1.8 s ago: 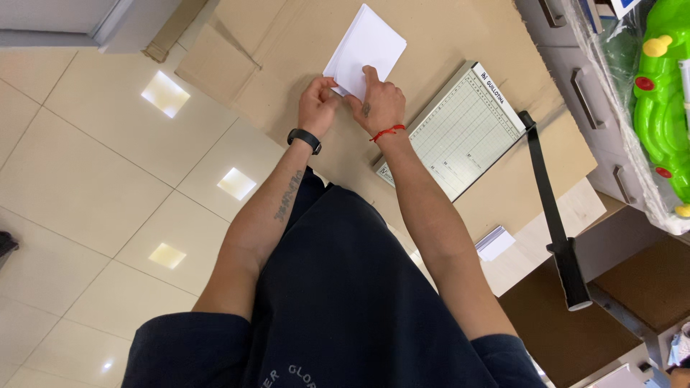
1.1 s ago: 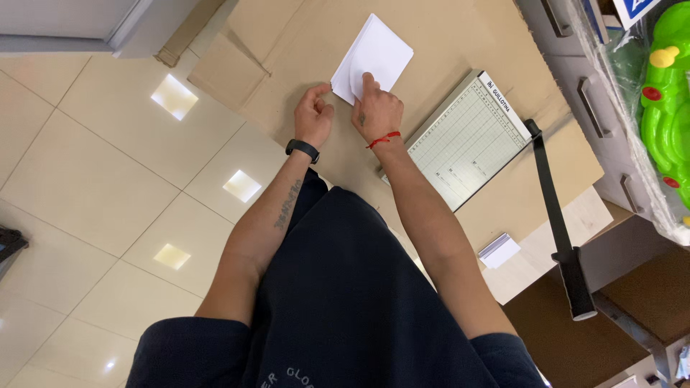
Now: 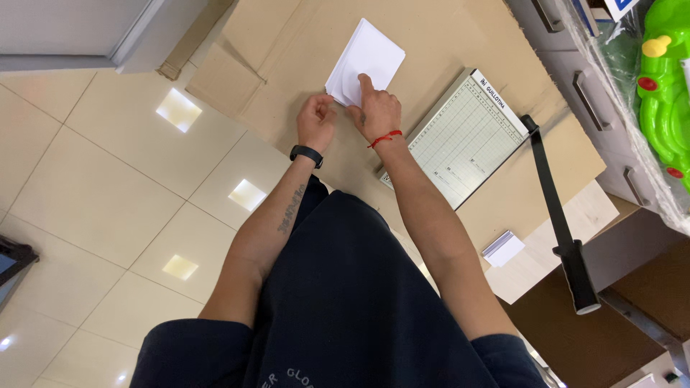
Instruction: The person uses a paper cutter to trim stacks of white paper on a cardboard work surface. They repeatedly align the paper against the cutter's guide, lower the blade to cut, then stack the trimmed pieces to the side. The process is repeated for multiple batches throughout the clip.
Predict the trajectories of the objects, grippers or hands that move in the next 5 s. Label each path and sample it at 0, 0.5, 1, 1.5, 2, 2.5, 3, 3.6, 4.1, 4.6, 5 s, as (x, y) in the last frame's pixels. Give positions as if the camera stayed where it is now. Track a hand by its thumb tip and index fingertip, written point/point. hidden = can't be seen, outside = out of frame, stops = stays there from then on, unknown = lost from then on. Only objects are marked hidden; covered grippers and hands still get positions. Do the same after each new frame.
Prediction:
black paper cutter blade arm: (558, 217) (558, 217) (558, 217) (558, 217) (558, 217) (558, 217) (558, 217) (558, 217) (558, 217) (558, 217) (492, 219)
white paper sheets: (368, 65) (367, 74) (442, 157) (435, 173) (429, 170) (455, 178) (492, 169) (496, 169) (493, 168) (500, 170) (499, 170)
left hand: (331, 109)/(332, 99) (342, 96)/(345, 93) (430, 147)/(437, 148) (437, 166)/(440, 168) (426, 164)/(420, 167) (461, 174)/(461, 170) (503, 178)/(515, 167) (503, 183)/(515, 165) (502, 184)/(515, 166) (503, 184)/(519, 168) (500, 181)/(513, 166)
right hand: (349, 109)/(362, 78) (359, 113)/(367, 92) (470, 174)/(472, 167) (459, 192)/(461, 186) (452, 200)/(451, 198) (471, 202)/(470, 201) (506, 193)/(506, 194) (512, 193)/(510, 194) (510, 193)/(506, 194) (665, 323)/(641, 284) (471, 275)/(485, 263)

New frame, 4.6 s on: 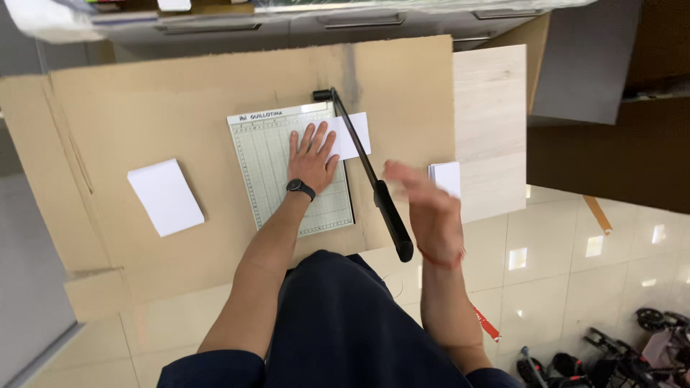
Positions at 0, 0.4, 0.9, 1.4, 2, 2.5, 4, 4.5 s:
black paper cutter blade arm: (369, 172) (358, 189) (351, 189) (357, 155) stops
white paper sheets: (341, 138) (344, 137) (349, 144) (342, 143) (354, 133) (344, 142) stops
left hand: (339, 154)/(336, 130) (337, 152)/(337, 130) (341, 158)/(341, 136) (337, 156)/(336, 134) (346, 181)/(338, 157) (307, 219)/(309, 210) (161, 252)/(134, 241) (160, 251)/(134, 243)
right hand: (448, 205)/(397, 188) (367, 259)/(377, 234) (352, 260)/(358, 257) (371, 216)/(362, 216) (370, 143)/(368, 142) (347, 209)/(348, 213) (162, 231)/(142, 215) (158, 235)/(141, 218)

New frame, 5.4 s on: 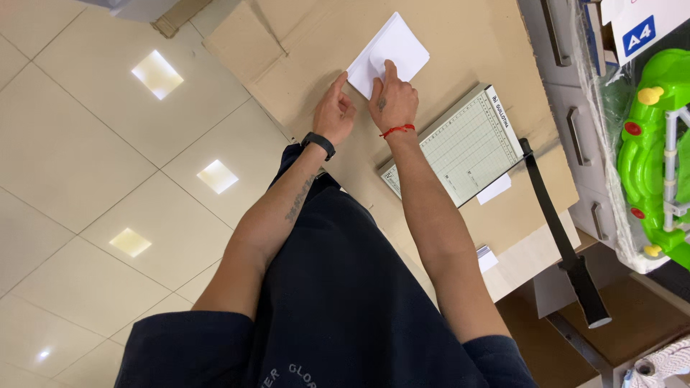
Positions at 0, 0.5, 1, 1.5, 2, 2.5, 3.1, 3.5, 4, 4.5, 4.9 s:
white paper sheets: hidden hidden (389, 61) (389, 63) (387, 62) (384, 76) (435, 187) (436, 185) (424, 186) (411, 222) (466, 206)
left hand: (352, 104)/(345, 72) (351, 99)/(350, 76) (352, 88)/(356, 81) (356, 86)/(354, 74) (353, 94)/(347, 70) (354, 82)/(358, 79) (426, 170)/(433, 167) (429, 173)/(433, 172) (422, 174)/(409, 174) (422, 209)/(413, 209) (457, 224)/(479, 228)
right hand: (379, 79)/(385, 65) (373, 85)/(384, 71) (356, 93)/(386, 85) (356, 90)/(387, 91) (357, 95)/(381, 86) (388, 95)/(400, 71) (443, 203)/(450, 195) (444, 198)/(448, 193) (432, 203)/(432, 200) (427, 230)/(431, 225) (455, 227)/(450, 228)

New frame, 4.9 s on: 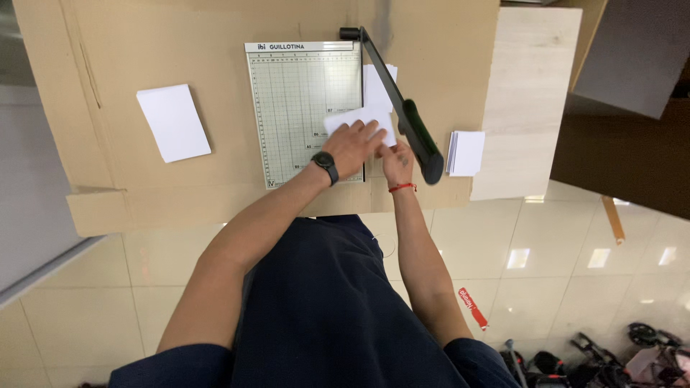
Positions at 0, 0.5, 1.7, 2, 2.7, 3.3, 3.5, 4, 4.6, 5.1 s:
black paper cutter blade arm: (397, 102) (397, 102) (397, 102) (397, 102) (375, 138) (367, 138) (375, 133) (391, 109) stops
white paper sheets: (361, 123) (365, 86) (368, 86) (366, 86) (370, 83) (379, 85) (384, 84) (391, 86) (387, 86) (412, 108)
left hand: (365, 146)/(386, 130) (356, 105)/(359, 84) (364, 104)/(367, 82) (360, 104)/(365, 83) (361, 100)/(364, 78) (363, 103)/(365, 79) (365, 102)/(369, 77) (367, 103)/(370, 79) (391, 109)/(378, 88) (394, 134)/(397, 109)
right hand: (381, 146)/(379, 151) (377, 105)/(376, 116) (403, 122)/(395, 129) (482, 151)/(416, 133) (361, 210)/(370, 210) (358, 207)/(361, 209) (361, 216)/(367, 215) (383, 126)/(380, 117) (396, 100)/(396, 106) (410, 185)/(406, 195)

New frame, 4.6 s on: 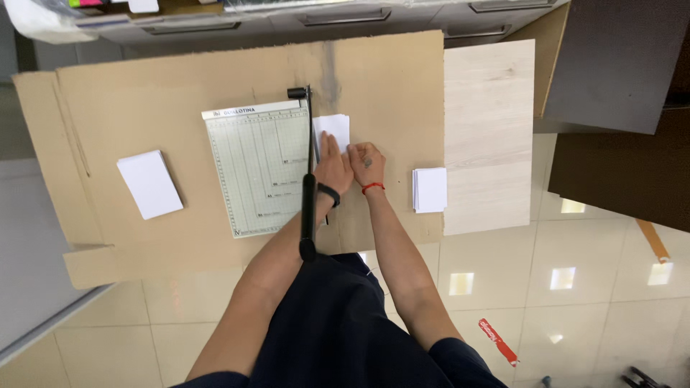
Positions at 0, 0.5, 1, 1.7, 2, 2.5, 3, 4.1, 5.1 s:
white paper sheets: (332, 134) (359, 150) (388, 238) (298, 207) (287, 184) (285, 187) (307, 209) (413, 182) (413, 182)
left hand: (345, 152)/(331, 133) (352, 174)/(353, 150) (373, 245)/(384, 241) (275, 204)/(281, 203) (268, 189)/(273, 181) (273, 186)/(279, 175) (297, 203)/(303, 195) (292, 202)/(279, 217) (156, 234)/(146, 224)
right hand: (349, 143)/(353, 148) (371, 223)/(369, 234) (385, 244)/(387, 249) (307, 209)/(309, 201) (297, 191)/(294, 180) (294, 190)/(293, 182) (315, 214)/(321, 223) (326, 223)/(333, 232) (171, 206)/(145, 191)

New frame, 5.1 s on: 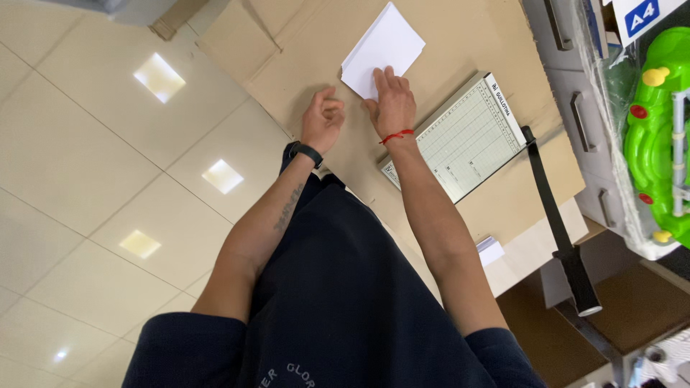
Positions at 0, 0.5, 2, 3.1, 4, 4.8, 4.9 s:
white paper sheets: hidden (381, 49) (448, 173) (432, 195) (451, 184) (453, 193) (463, 188)
left hand: (340, 111)/(335, 89) (350, 100)/(346, 75) (435, 157)/(439, 158) (455, 176)/(443, 175) (434, 168)/(446, 156) (450, 170)/(449, 174) (470, 159)/(464, 161)
right hand: (368, 101)/(375, 70) (366, 95)/(376, 69) (462, 187)/(468, 183) (439, 201)/(440, 198) (461, 205)/(465, 201) (449, 208)/(447, 210) (462, 205)/(461, 207)

